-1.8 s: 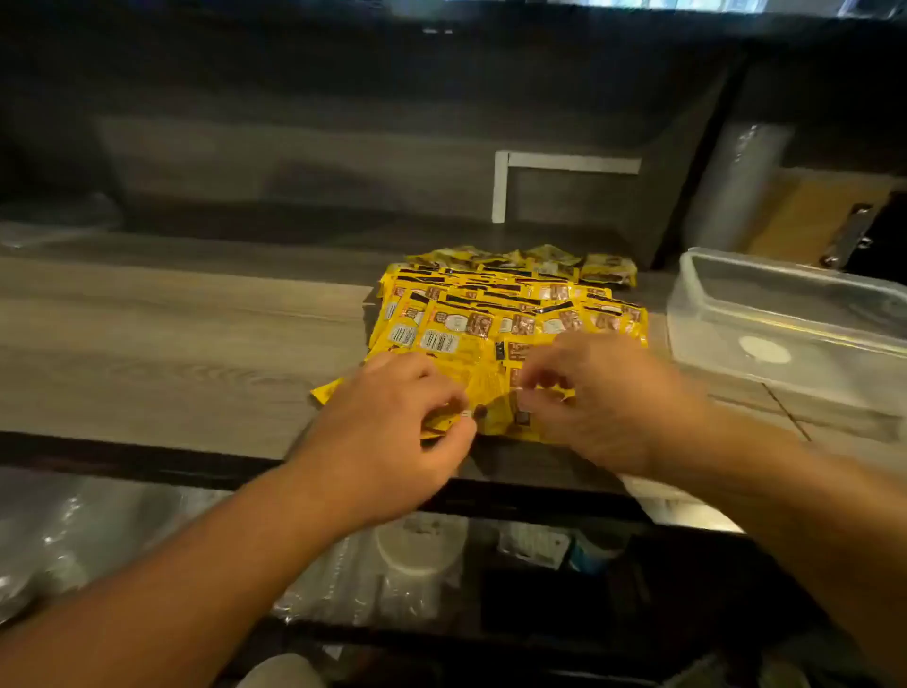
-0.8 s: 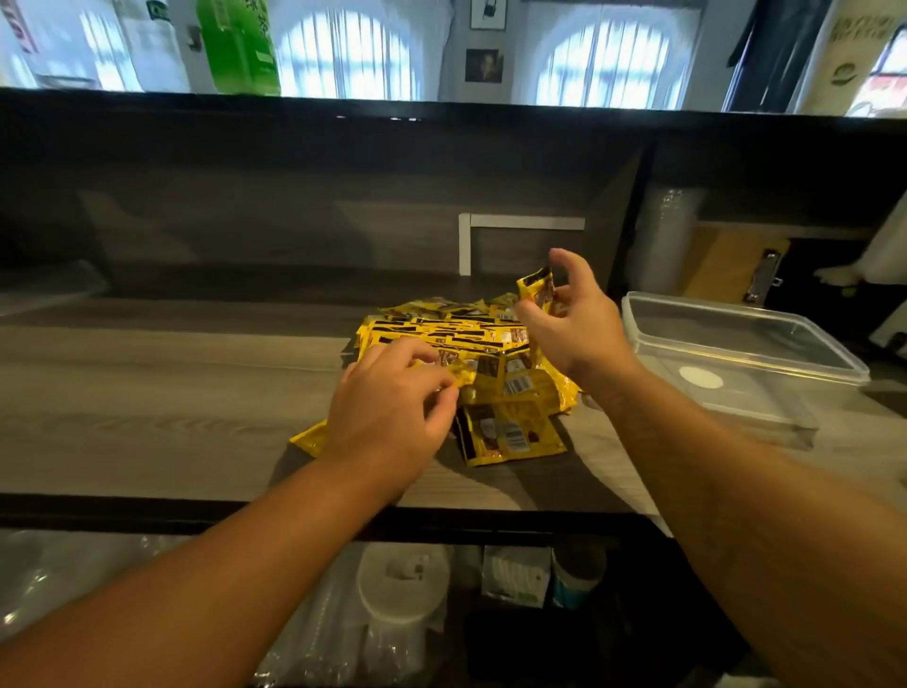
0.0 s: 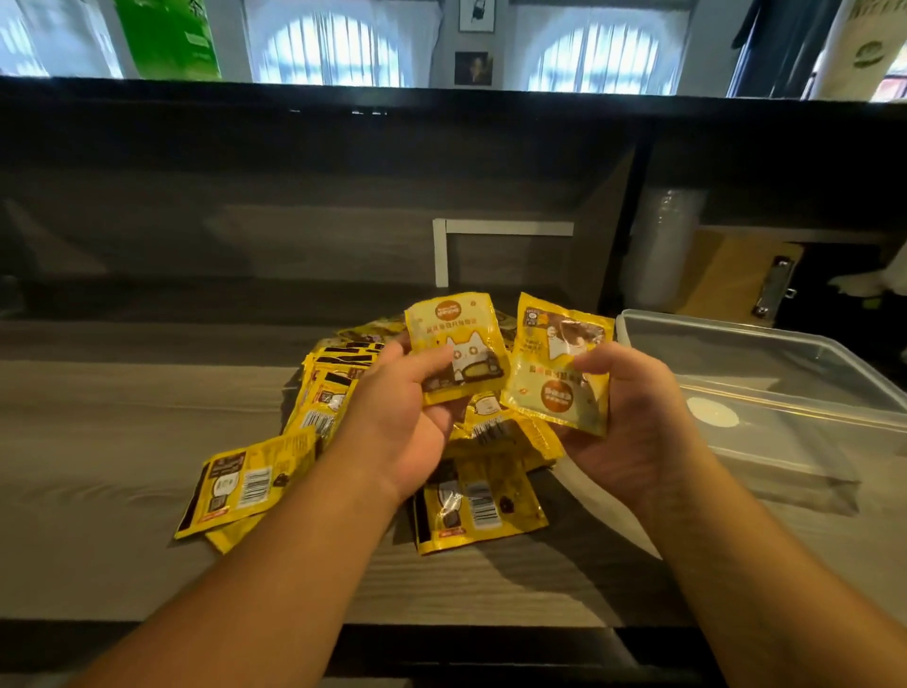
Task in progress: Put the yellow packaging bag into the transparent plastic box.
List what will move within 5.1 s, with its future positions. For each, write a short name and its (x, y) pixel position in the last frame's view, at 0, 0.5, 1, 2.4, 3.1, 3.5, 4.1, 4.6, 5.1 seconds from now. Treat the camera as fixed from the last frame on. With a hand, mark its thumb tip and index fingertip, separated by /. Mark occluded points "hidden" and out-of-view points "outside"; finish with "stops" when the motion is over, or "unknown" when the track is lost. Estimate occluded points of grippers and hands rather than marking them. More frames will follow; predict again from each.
yellow packet with cat print: (458, 348) (467, 341) (604, 282) (613, 344) stops
yellow packet with cat print: (560, 365) (537, 350) (738, 297) (669, 359) (661, 356) stops
yellow packet with cat print: hidden hidden hidden hidden (381, 434) (386, 421) (431, 434) (401, 338) (494, 330)
yellow packet with cat print: (478, 501) (478, 501) (478, 501) (478, 501) (478, 501) (436, 503) (472, 473) (466, 480) (589, 411)
left hand: (446, 353)/(442, 334) (461, 350)/(461, 322) (592, 247)/(591, 233) (598, 299)/(606, 260) (411, 481)/(399, 425) (383, 452)/(398, 418) (423, 482)/(460, 400) (382, 351)/(386, 308) (467, 355)/(438, 309)
right hand: (554, 367)/(542, 348) (561, 335)/(584, 294) (737, 290)/(772, 212) (657, 331)/(654, 314) (540, 351)/(521, 317) (391, 552)/(390, 452) (433, 484)/(438, 450) (473, 461)/(478, 455) (636, 342)/(617, 350)

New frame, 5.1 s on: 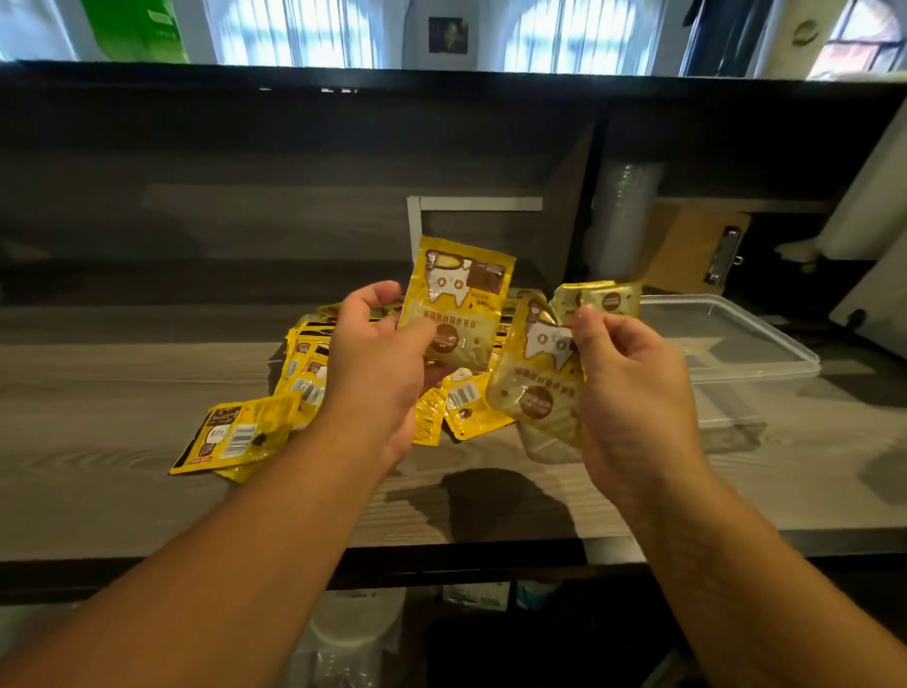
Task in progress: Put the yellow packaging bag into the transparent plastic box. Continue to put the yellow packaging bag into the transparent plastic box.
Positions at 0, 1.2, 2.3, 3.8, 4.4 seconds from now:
yellow packet with cat print: (456, 302) (655, 331) (634, 331) stops
yellow packet with cat print: (539, 369) (771, 278) (682, 320) (683, 332) (683, 332)
yellow packet with cat print: hidden hidden hidden (315, 389) (334, 401)
yellow packet with cat print: hidden hidden hidden (381, 400) (417, 364)
left hand: (435, 325)/(407, 285) (659, 321)/(671, 297) (638, 310)/(647, 279) (361, 446)/(344, 385) (338, 423)/(351, 409)
right hand: (575, 309)/(561, 316) (751, 297)/(796, 237) (672, 294)/(659, 281) (371, 444)/(378, 373) (427, 345)/(418, 349)

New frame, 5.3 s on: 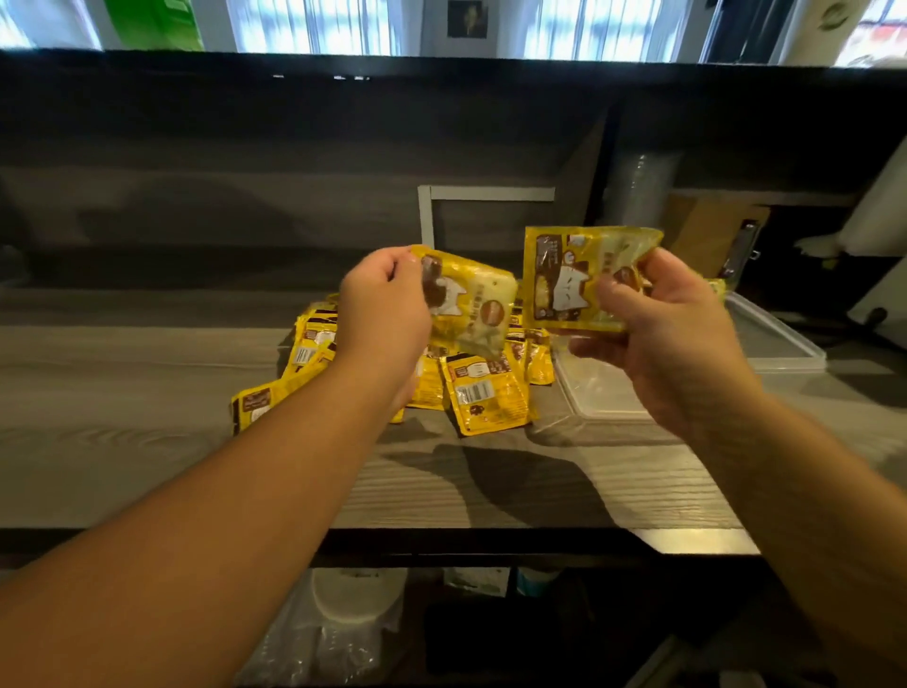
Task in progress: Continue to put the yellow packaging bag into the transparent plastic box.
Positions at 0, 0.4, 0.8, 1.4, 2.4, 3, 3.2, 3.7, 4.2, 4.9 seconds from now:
yellow packet with cat print: (462, 302) (586, 269) (635, 279) (648, 289) (582, 325) (583, 313) (583, 313) (583, 313) (583, 313) hidden
yellow packet with cat print: (587, 278) (687, 259) (721, 234) (727, 261) (644, 315) (636, 325) stops
yellow packet with cat print: hidden hidden hidden hidden hidden hidden hidden (335, 383) (361, 360) (405, 323)
yellow packet with cat print: (485, 390) (485, 390) (485, 390) (485, 390) (485, 390) (485, 390) (485, 390) (437, 384) (467, 377) (534, 296)
left hand: (402, 257)/(433, 255) (580, 240)/(567, 240) (650, 264)/(651, 230) (654, 267)/(656, 248) (593, 301)/(601, 271) (588, 288)/(601, 214) (501, 315)/(507, 237) (341, 410)/(322, 357) (376, 346)/(374, 310) (407, 336)/(422, 283)
right hand: (599, 272)/(592, 253) (699, 249)/(692, 234) (720, 225)/(715, 209) (742, 245)/(741, 224) (642, 287)/(647, 284) (608, 266)/(617, 236) (524, 275)/(525, 240) (433, 418)/(428, 369) (467, 400)/(442, 364) (533, 290)/(547, 251)

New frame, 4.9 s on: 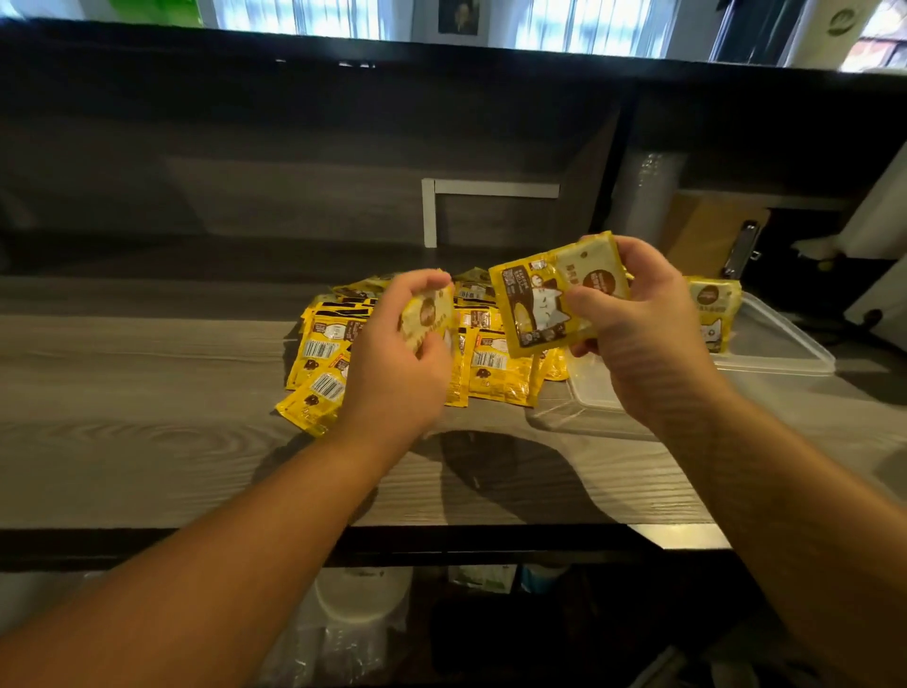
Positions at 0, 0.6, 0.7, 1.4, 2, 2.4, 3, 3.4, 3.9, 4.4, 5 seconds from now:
yellow packet with cat print: (428, 318) (611, 282) (648, 275) (680, 318) (663, 326) (668, 325) stops
yellow packet with cat print: (561, 292) (739, 263) (767, 264) (790, 298) (716, 325) stops
yellow packet with cat print: hidden hidden hidden hidden hidden hidden hidden hidden (410, 359) (423, 353) (416, 323)
yellow packet with cat print: hidden hidden hidden hidden hidden hidden hidden (451, 375) (458, 362) (464, 368) (469, 319)
left hand: (431, 331)/(450, 276) (582, 257)/(592, 219) (621, 250)/(621, 208) (691, 298)/(692, 258) (694, 305)/(684, 276) (705, 274)/(693, 241) (439, 330)/(437, 305) (432, 398)/(420, 319) (445, 391)/(435, 320) (433, 373)/(430, 306) (427, 345)/(414, 287)
right hand: (563, 285)/(578, 247) (757, 250)/(772, 206) (782, 251)/(797, 211) (792, 281)/(801, 258) (708, 310)/(716, 272) (699, 305)/(707, 263) (454, 346)/(446, 303) (420, 404)/(426, 333) (468, 333)/(475, 302) (473, 402)/(443, 329) (496, 303)/(493, 321)

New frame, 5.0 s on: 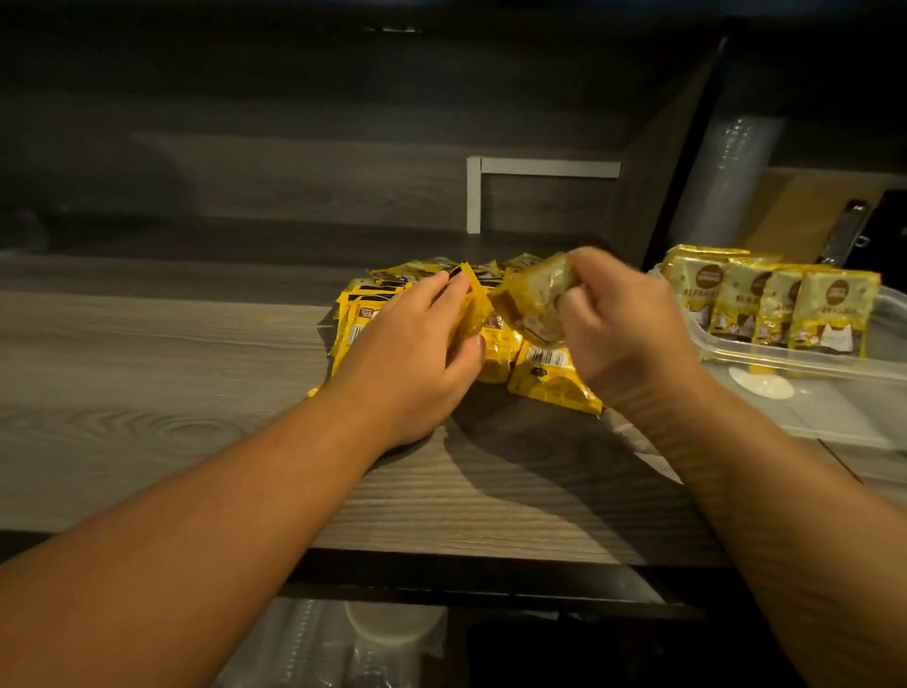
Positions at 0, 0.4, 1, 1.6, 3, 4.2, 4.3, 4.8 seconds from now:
yellow packet with cat print: (469, 305) (508, 306) (673, 215) (834, 285) (806, 332) stops
yellow packet with cat print: (539, 298) (590, 257) (873, 199) outside outside stops
yellow packet with cat print: hidden hidden hidden hidden hidden (434, 375) (432, 373) (432, 327)
yellow packet with cat print: hidden hidden (554, 367) (554, 367) (554, 367) (549, 357) (552, 362) (573, 309)
left hand: (481, 332)/(466, 264) (498, 337)/(495, 294) (590, 226)/(595, 216) (747, 274)/(771, 228) (623, 259)/(616, 218) (448, 390)/(428, 331) (443, 387)/(441, 339) (447, 329)/(465, 329)
right hand: (569, 280)/(566, 302) (607, 223)/(601, 221) (835, 167)/(832, 151) outside (674, 256)/(683, 217) (549, 380)/(535, 335) (573, 369)/(535, 314) (576, 304)/(569, 258)

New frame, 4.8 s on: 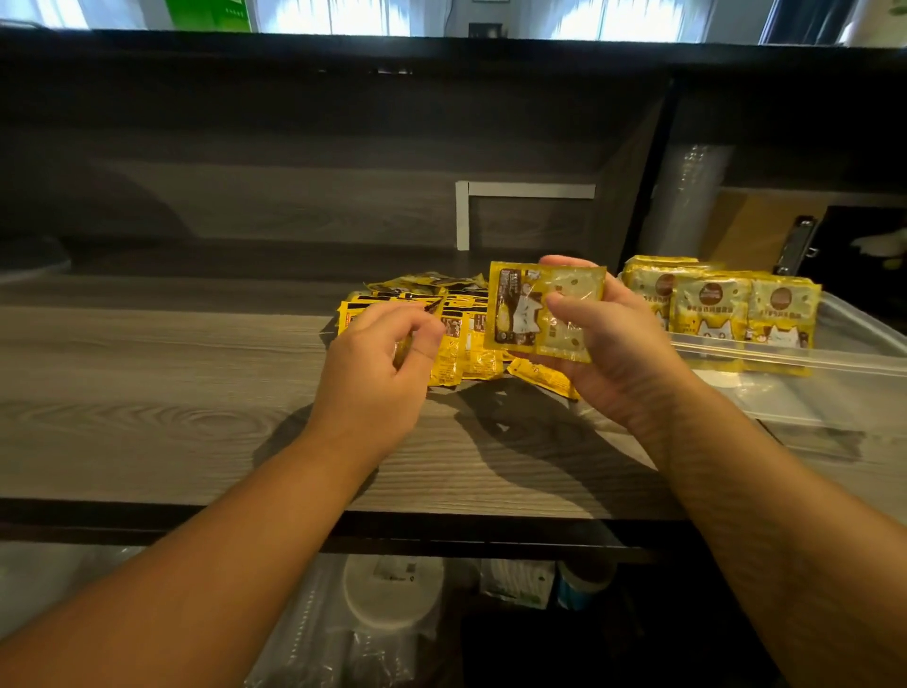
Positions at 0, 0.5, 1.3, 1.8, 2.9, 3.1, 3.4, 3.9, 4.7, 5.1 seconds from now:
yellow packet with cat print: (421, 323) (428, 327) (756, 280) (747, 311) (712, 329) (716, 323) (722, 314) (731, 298) (729, 308) (729, 308)
yellow packet with cat print: (546, 311) (534, 311) (840, 254) (825, 278) (764, 306) (770, 304) (769, 306) (766, 306) (781, 312) (781, 312)
left hand: (434, 325)/(449, 325) (413, 344)/(395, 271) (723, 258)/(732, 214) (747, 284)/(753, 259) (746, 316)/(746, 271) (734, 325)/(747, 263) (733, 326)/(751, 259) (705, 329)/(718, 264) (635, 260)/(619, 206) (497, 337)/(493, 281)
right hand: (544, 304)/(537, 265) (527, 297)/(538, 269) (865, 226)/(870, 190) (840, 257)/(844, 215) (747, 342)/(741, 285) (755, 323)/(744, 277) (746, 336)/(754, 267) (736, 338)/(742, 268) (652, 278)/(653, 192) (518, 341)/(506, 295)

